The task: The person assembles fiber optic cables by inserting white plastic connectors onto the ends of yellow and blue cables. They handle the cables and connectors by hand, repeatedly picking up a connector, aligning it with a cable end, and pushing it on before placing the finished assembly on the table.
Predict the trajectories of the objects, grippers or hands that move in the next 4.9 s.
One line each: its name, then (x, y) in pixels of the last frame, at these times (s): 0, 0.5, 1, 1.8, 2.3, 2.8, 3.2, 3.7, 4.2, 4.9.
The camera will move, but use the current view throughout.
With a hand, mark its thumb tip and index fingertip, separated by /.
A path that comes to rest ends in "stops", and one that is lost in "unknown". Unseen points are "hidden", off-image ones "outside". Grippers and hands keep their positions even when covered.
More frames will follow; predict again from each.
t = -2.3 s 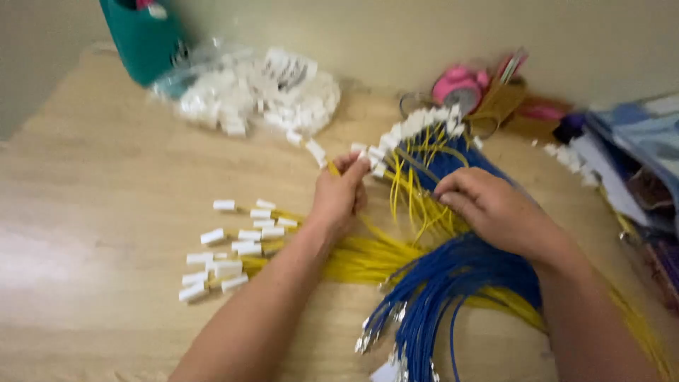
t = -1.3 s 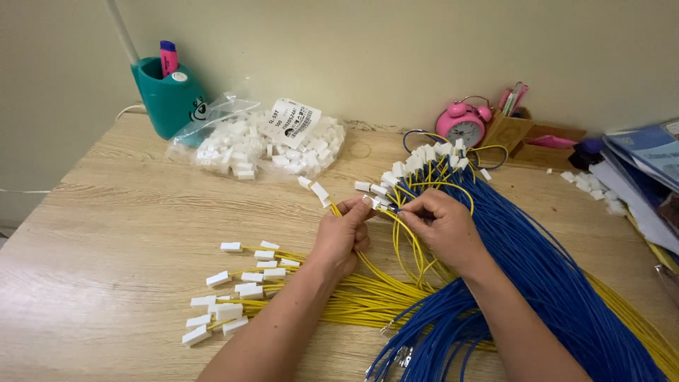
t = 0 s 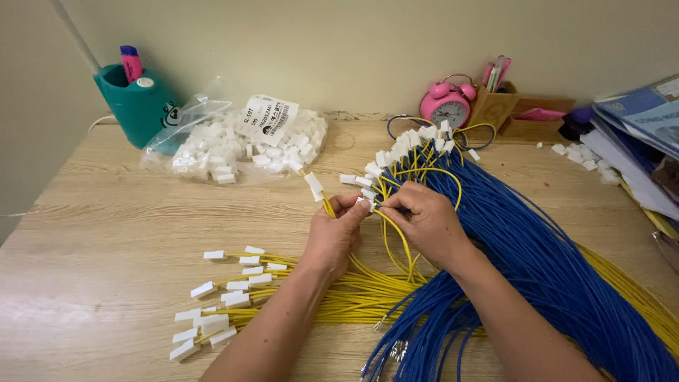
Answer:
yellow cable with white connector: hidden hidden hidden (372, 193) (367, 217) (381, 211) (388, 206) (390, 202) (402, 214) (395, 217)
yellow cable with white connector: (359, 264) (360, 264) (356, 250) (360, 250) (354, 251) (356, 247) (362, 252) (363, 250) stops
yellow cable with white connector: (329, 209) (330, 207) (336, 217) (332, 208) (335, 230) (337, 228) (346, 236) (346, 233) (353, 236) (349, 231)
blue cable with metal terminal: hidden hidden hidden hidden hidden hidden hidden (402, 314) (413, 203) (388, 197)
left hand: (369, 202)/(362, 198) (369, 203)/(363, 202) (324, 183)/(339, 174) (359, 198)/(363, 186) (325, 182)/(329, 165) (339, 187)/(334, 166) (345, 192)/(338, 177) (344, 189)/(337, 173) (361, 197)/(356, 181) (357, 198)/(355, 186)
right hand: (383, 207)/(383, 209) (392, 203)/(392, 201) (374, 215)/(370, 219) (370, 210)/(371, 221) (380, 228)/(375, 236) (388, 216)/(386, 220) (394, 288)/(394, 287) (404, 307)/(416, 314) (423, 214)/(422, 221) (393, 201)/(388, 201)

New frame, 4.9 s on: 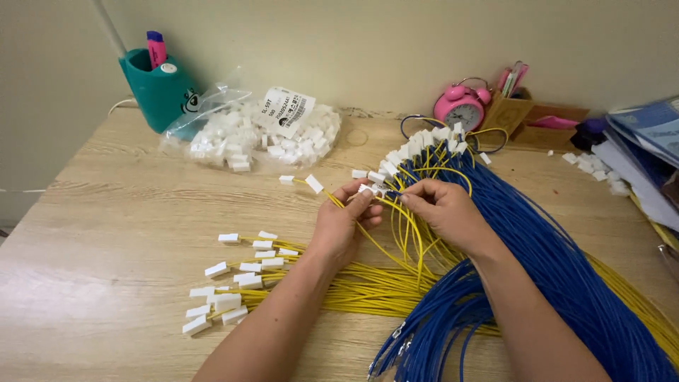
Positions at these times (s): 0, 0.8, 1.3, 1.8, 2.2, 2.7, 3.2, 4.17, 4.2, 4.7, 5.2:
yellow cable with white connector: (377, 245) (378, 248) (378, 249) (376, 246) (376, 246) (380, 246) (382, 248) (373, 238) (373, 238) (370, 220) (387, 198)
left hand: (369, 193)/(368, 182) (368, 192)/(367, 184) (370, 194)/(366, 184) (369, 190)/(369, 183) (370, 191)/(368, 185) (377, 197)/(372, 190) (381, 201)/(376, 190) (354, 184)/(354, 176) (353, 183)/(354, 175) (338, 178)/(352, 163) (319, 177)/(331, 161)
right hand: (405, 198)/(400, 199) (405, 201)/(402, 204) (406, 203)/(402, 207) (409, 200)/(403, 207) (405, 201)/(403, 204) (399, 206)/(399, 210) (398, 204)/(396, 209) (377, 218)/(370, 213) (378, 217)/(371, 212) (372, 222)/(371, 226) (404, 222)/(406, 237)

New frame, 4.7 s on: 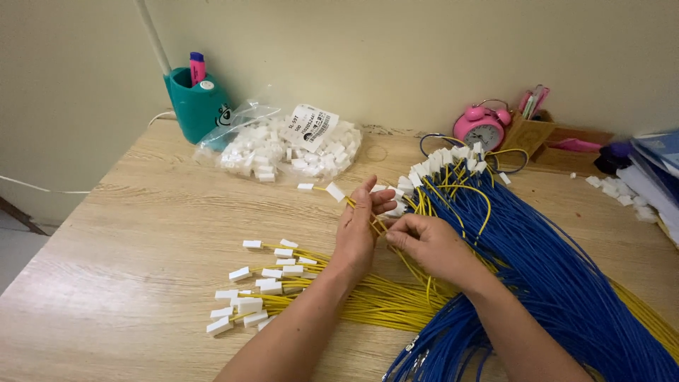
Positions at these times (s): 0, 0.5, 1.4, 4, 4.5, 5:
yellow cable with white connector: (388, 232) (406, 212) (406, 217) (412, 227) (413, 226) (425, 218)
yellow cable with white connector: (377, 229) (375, 232) (385, 243) (389, 254) stops
left hand: (359, 191)/(373, 178) (341, 189)/(352, 174) (391, 201)/(391, 192) (376, 205)/(376, 199) (372, 208)/(371, 204) (373, 201)/(371, 199)
right hand: (391, 234)/(389, 238) (422, 236)/(424, 251) (406, 227)/(397, 229) unknown

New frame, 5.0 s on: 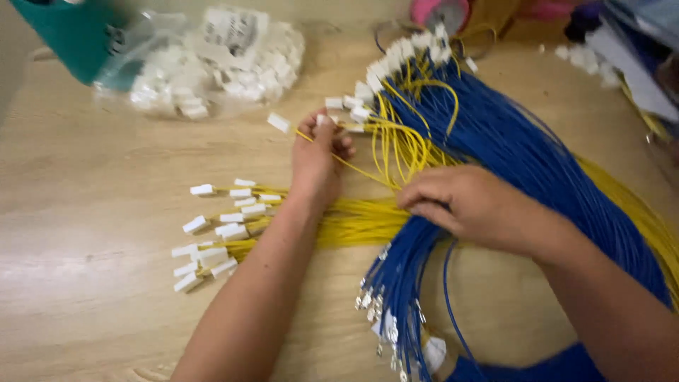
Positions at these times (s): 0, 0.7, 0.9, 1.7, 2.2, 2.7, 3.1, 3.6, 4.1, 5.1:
yellow cable with white connector: (387, 125) (387, 119) (396, 126) (397, 137) (396, 134) (398, 134) (399, 135) (398, 140) (397, 145) (393, 152)
blue cable with metal terminal: hidden (404, 203) (456, 68) (371, 119) (371, 120) (372, 120) (369, 121) (369, 123) (365, 126) (381, 132)
left hand: (327, 117)/(324, 115) (326, 117)/(324, 112) (333, 116)/(337, 113) (337, 117)/(341, 113) (337, 115)/(341, 112) (339, 115)/(340, 120) (340, 116)/(340, 123) (342, 118)/(340, 126) (350, 121)/(348, 127) (352, 120)/(348, 120)
right hand: (410, 213)/(398, 207) (408, 205)/(404, 203) (459, 72)/(457, 75) (372, 113)/(372, 112) (372, 119)/(377, 115) (373, 119)/(376, 116) (372, 126)/(374, 122) (370, 121)/(373, 125) (360, 128)/(371, 131) (379, 137)/(382, 132)

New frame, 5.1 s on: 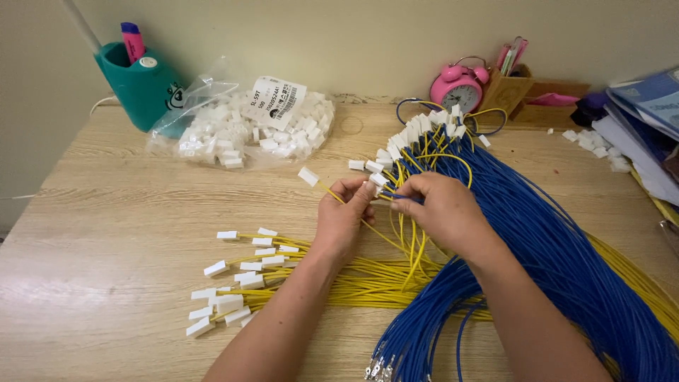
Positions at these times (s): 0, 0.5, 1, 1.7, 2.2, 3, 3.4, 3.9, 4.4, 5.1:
yellow cable with white connector: (408, 215) (405, 214) (400, 224) (397, 201) hidden hidden hidden hidden hidden hidden
yellow cable with white connector: (373, 229) (371, 230) (372, 237) (367, 224) (355, 201) (384, 187) (401, 191) (400, 182) (397, 177) (394, 187)
blue cable with metal terminal: (399, 196) (390, 194) (385, 191) hidden hidden hidden hidden hidden hidden hidden
blue cable with metal terminal: hidden hidden hidden hidden hidden hidden hidden (423, 286) (410, 244) (389, 221)
left hand: (372, 183)/(369, 182) (367, 182)/(365, 182) (364, 180)/(360, 181) (343, 176)/(351, 166) (345, 173)/(350, 159) (347, 172)/(350, 163) (346, 175)/(345, 176) (349, 173)/(348, 170) (348, 171)/(351, 174) (367, 181)/(361, 181)
right hand: (397, 201)/(399, 196) (395, 192)/(395, 199) (387, 191)/(390, 199) (439, 157)/(435, 141) (366, 215)/(362, 205) (410, 190)/(405, 200) (392, 301)/(388, 299) (429, 284)/(430, 288) (428, 247)/(423, 248) (392, 221)/(393, 224)

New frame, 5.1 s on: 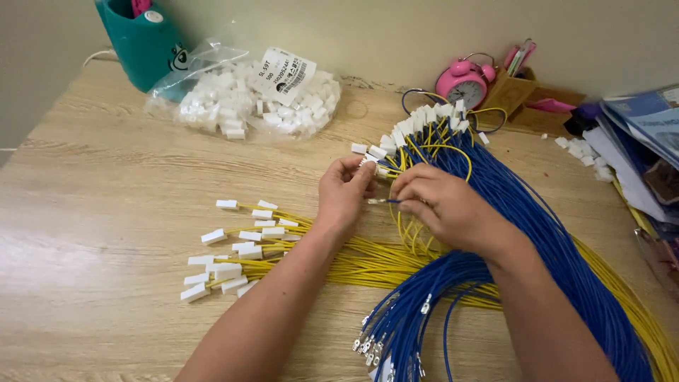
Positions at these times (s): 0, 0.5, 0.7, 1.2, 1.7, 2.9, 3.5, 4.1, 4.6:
blue cable with metal terminal: (395, 202) (396, 176) stops
right hand: (398, 202)/(398, 205) (403, 180)/(402, 179) (409, 179)/(405, 180) (412, 177)/(408, 184) (413, 176)/(410, 182) (413, 172)/(409, 178) (408, 177)/(407, 176) (405, 174)/(407, 175) (401, 175)/(404, 178)

